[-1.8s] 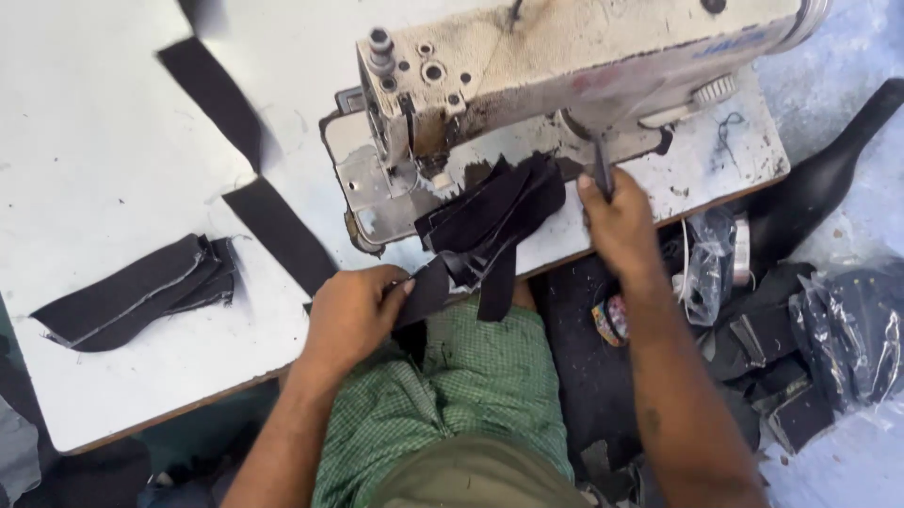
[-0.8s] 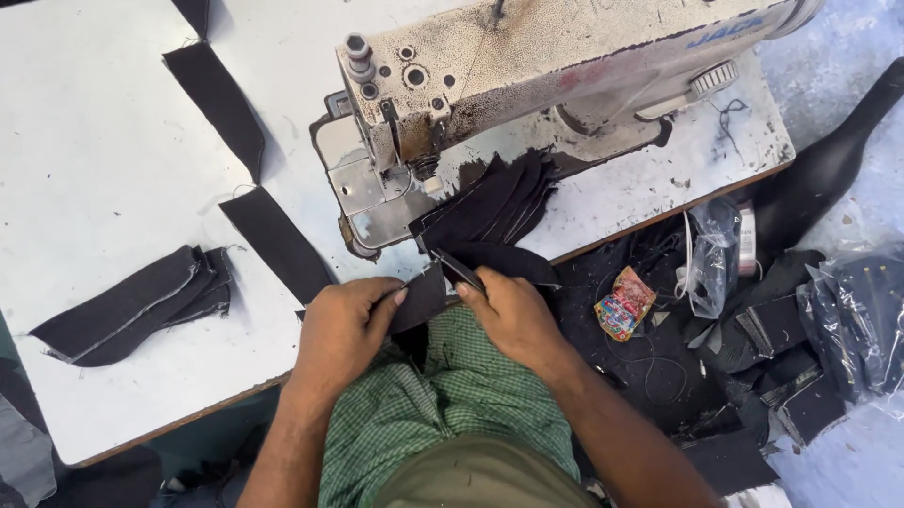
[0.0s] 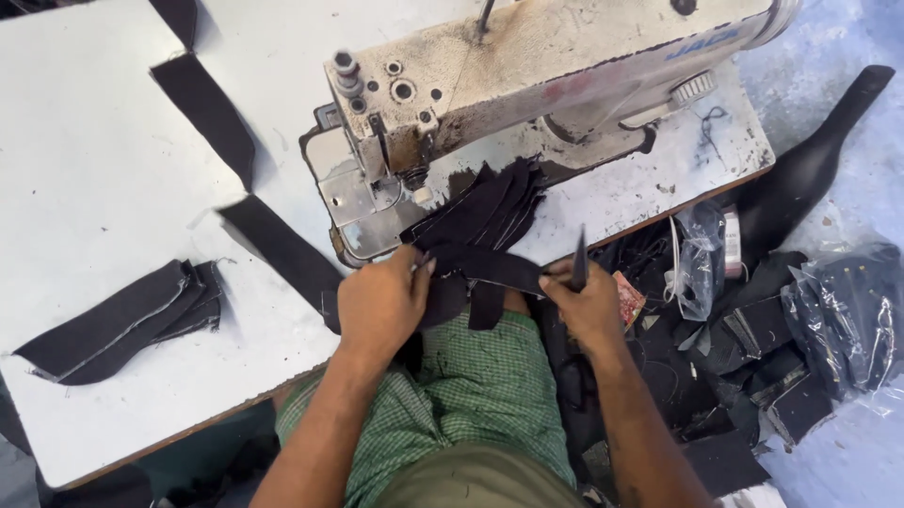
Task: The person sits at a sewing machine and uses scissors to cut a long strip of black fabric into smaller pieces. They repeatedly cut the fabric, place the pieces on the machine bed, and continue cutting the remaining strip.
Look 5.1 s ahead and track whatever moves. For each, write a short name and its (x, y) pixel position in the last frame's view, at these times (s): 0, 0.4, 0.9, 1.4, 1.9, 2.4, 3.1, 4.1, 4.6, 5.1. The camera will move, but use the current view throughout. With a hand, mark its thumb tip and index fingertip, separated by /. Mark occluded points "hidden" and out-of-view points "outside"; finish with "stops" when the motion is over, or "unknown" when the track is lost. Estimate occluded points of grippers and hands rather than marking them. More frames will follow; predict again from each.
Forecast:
black-handled scissors: (579, 268) (594, 209) (533, 290) (517, 273) (532, 316) (493, 329) (562, 199) (482, 339) (552, 177) (500, 288)
long chained black fabric strip: (282, 257) (281, 257) (304, 245) (274, 270) (287, 256) (326, 244) (285, 222) (304, 206) (255, 214) (284, 242)
left hand: (435, 268)/(413, 262) (414, 271)/(387, 281) (438, 272)/(450, 224) (398, 292)/(386, 262) (429, 279)/(435, 243) (461, 306)/(438, 292) (395, 319)/(392, 303) (427, 357)/(416, 344) (410, 305)/(399, 306) (410, 318)/(405, 314)
right hand: (542, 280)/(551, 277) (564, 210)/(579, 205) (503, 307)/(509, 296) (482, 285)/(492, 237) (540, 275)/(510, 278) (475, 359)/(479, 342) (552, 213)/(566, 197) (457, 362)/(471, 349) (527, 198)/(548, 188) (503, 302)/(496, 311)

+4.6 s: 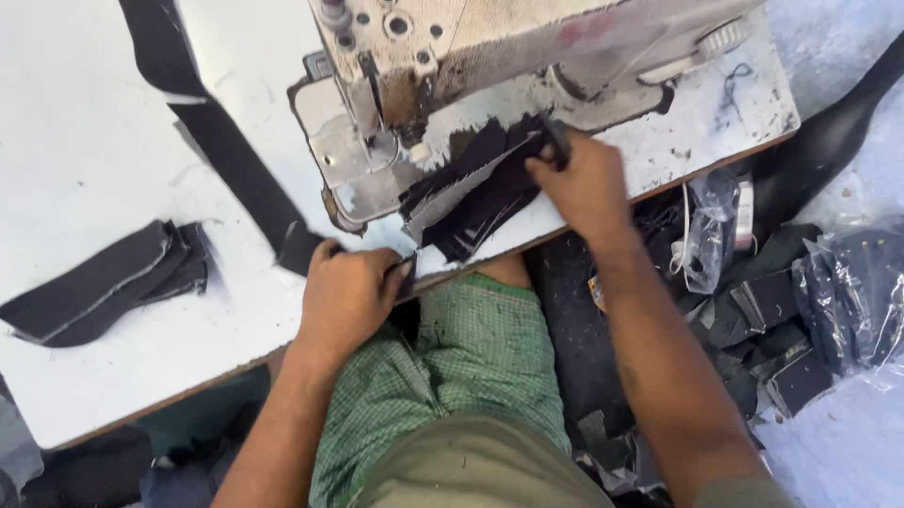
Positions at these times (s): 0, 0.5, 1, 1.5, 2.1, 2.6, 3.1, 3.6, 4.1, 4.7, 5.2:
black-handled scissors: (557, 143) (500, 260) (455, 268) (609, 228) (564, 155) (454, 263) (461, 269) (651, 219) (549, 201) (441, 256) (558, 293)
long chained black fabric strip: (243, 176) (273, 206) (270, 206) (252, 141) (261, 121) (276, 134) (274, 134) (226, 144) (285, 173) (280, 186) (298, 198)
left hand: (406, 275)/(395, 276) (405, 288)/(400, 284) (401, 294)/(396, 288) (396, 320)/(385, 315) (391, 267)/(386, 270) (406, 279)/(398, 274) (401, 288)/(398, 285) (366, 319)/(359, 307) (390, 293)/(389, 275) (387, 305)/(386, 290) (382, 324)/(377, 302)
right hand: (530, 165)/(552, 155) (502, 275)/(495, 284) (450, 279)/(460, 285) (565, 244)/(588, 252) (548, 161)/(565, 162) (452, 276)/(460, 282) (454, 275)/(463, 284) (593, 235)/(606, 245) (550, 211)/(538, 221) (439, 267)/(456, 282) (525, 310)/(540, 315)

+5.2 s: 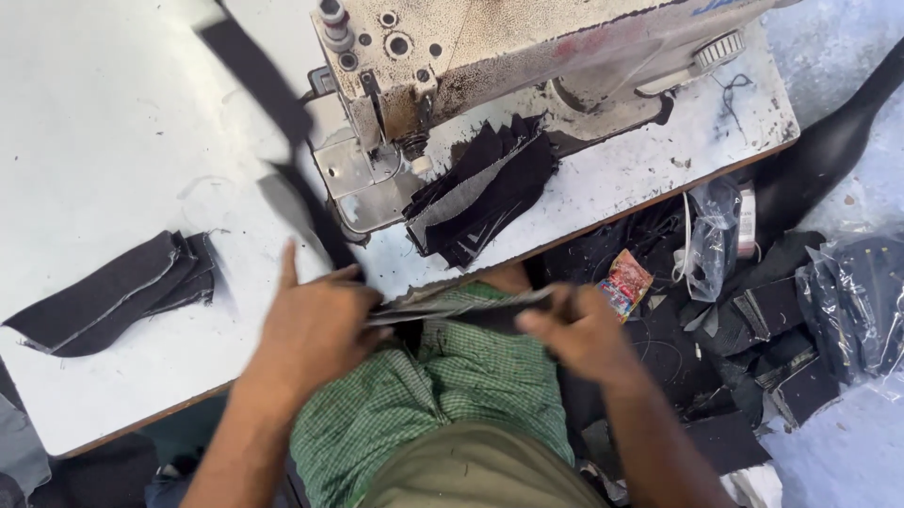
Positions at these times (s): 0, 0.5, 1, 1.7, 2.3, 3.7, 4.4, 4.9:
black-handled scissors: (562, 303) (560, 163) (474, 182) (455, 271) (470, 297) (465, 278) (441, 260) (445, 268)
long chained black fabric strip: (304, 209) (274, 160) (258, 152) (283, 200) (286, 185) (282, 213) stops
left hand: (386, 334)/(381, 312) (394, 290)/(390, 288) (377, 290)/(367, 297) (392, 304)/(386, 299) (406, 326)/(404, 318) (390, 302)/(387, 285) stops
right hand: (529, 321)/(544, 325) (523, 174)/(554, 164) (439, 212)/(488, 175) (457, 291)/(453, 296) (448, 312)/(455, 308) (474, 298)/(466, 299) (443, 274)/(459, 286) (442, 280)/(443, 278)

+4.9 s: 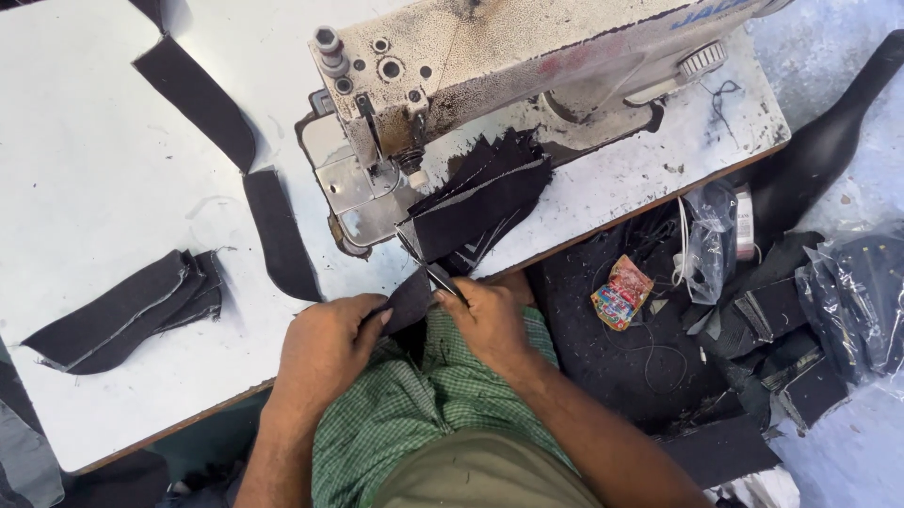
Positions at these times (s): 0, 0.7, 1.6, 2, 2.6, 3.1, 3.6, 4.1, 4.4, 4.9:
black-handled scissors: (444, 282) (440, 283) (526, 294) (549, 168) (509, 190) (472, 277) (448, 270) (591, 269) (574, 152) (457, 273)
long chained black fabric strip: (280, 236) (282, 237) (240, 116) (312, 124) (306, 155) (324, 198) (328, 196) (299, 167) (312, 178) (320, 180)
left hand: (387, 317)/(384, 304) (384, 318)/(382, 307) (400, 346)/(391, 336) (442, 230)/(415, 250) (397, 290)/(387, 290) (408, 296)/(400, 303) (408, 296)/(401, 302) (384, 345)/(368, 333) (399, 287)/(396, 284) (404, 289)/(400, 278)
right hand: (440, 294)/(442, 292) (439, 291)/(439, 291) (498, 311)/(499, 313) (520, 186)/(548, 180) (486, 214)/(501, 178) (477, 293)/(468, 302) (447, 283)/(464, 297) (550, 285)/(552, 283) (554, 167)/(566, 162) (458, 290)/(462, 297)

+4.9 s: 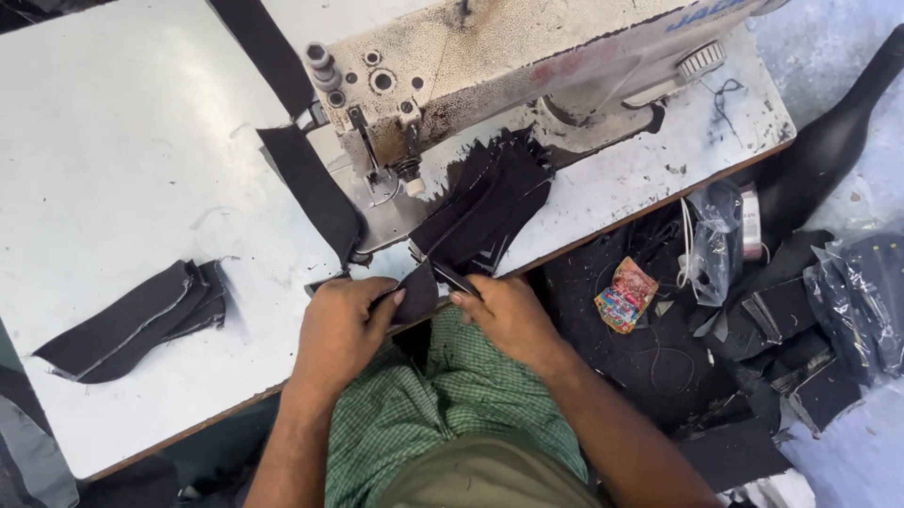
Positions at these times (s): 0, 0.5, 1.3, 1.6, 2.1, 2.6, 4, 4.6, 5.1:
black-handled scissors: (453, 278) (440, 267) (435, 270) (432, 268) (429, 272) (444, 328) (470, 278) (445, 279) (465, 304)
long chained black fabric strip: (314, 190) (309, 189) (308, 189) (311, 188) (297, 192) (319, 192) (305, 175) (305, 174) (306, 166)
left hand: (400, 296)/(396, 285) (394, 298)/(389, 288) (393, 303)/(387, 291) (393, 302)/(388, 291) (382, 293)/(375, 286) (402, 339)/(401, 316) (401, 297)/(398, 290) (404, 299)/(398, 291) (402, 313)/(402, 304)
right hand: (455, 295)/(460, 302) (438, 275)/(458, 282) (435, 280)/(451, 293) (435, 281)/(449, 292) (425, 280)/(445, 295) (422, 349)/(439, 331) (474, 297)/(463, 298) (443, 292)/(450, 298) (441, 323)/(446, 303)

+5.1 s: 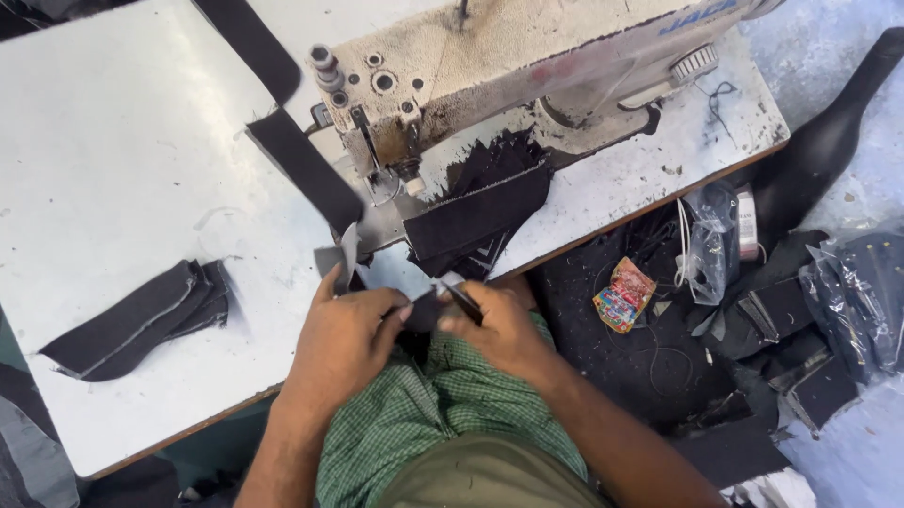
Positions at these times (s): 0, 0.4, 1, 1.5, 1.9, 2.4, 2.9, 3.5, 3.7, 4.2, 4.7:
black-handled scissors: (463, 303) (570, 279) (477, 267) (433, 263) (489, 323) (571, 154) (451, 277) (458, 318) (462, 345) (632, 244) hidden
long chained black fabric strip: (307, 169) (297, 225) (290, 216) (291, 214) (314, 201) (302, 185) (303, 183) (298, 200) (324, 219) (299, 225) (306, 188)
left hand: (402, 313)/(402, 304) (369, 349)/(364, 318) (385, 310)/(383, 296) (385, 312)/(382, 300) (395, 341)/(392, 308) (401, 288)/(395, 283) (402, 299)/(397, 286) (404, 329)/(401, 318) (422, 369)/(417, 348) (383, 374)/(380, 362) (400, 300)/(393, 288)
right hand: (439, 322)/(445, 302) (534, 293)/(546, 303) (485, 287)/(487, 299) (436, 277)/(452, 286) (467, 341)/(475, 337) (547, 159)/(563, 151) (448, 292)/(459, 306) (437, 334)/(438, 315) (447, 357)/(450, 346) (588, 246)/(600, 254) (532, 250)/(521, 253)

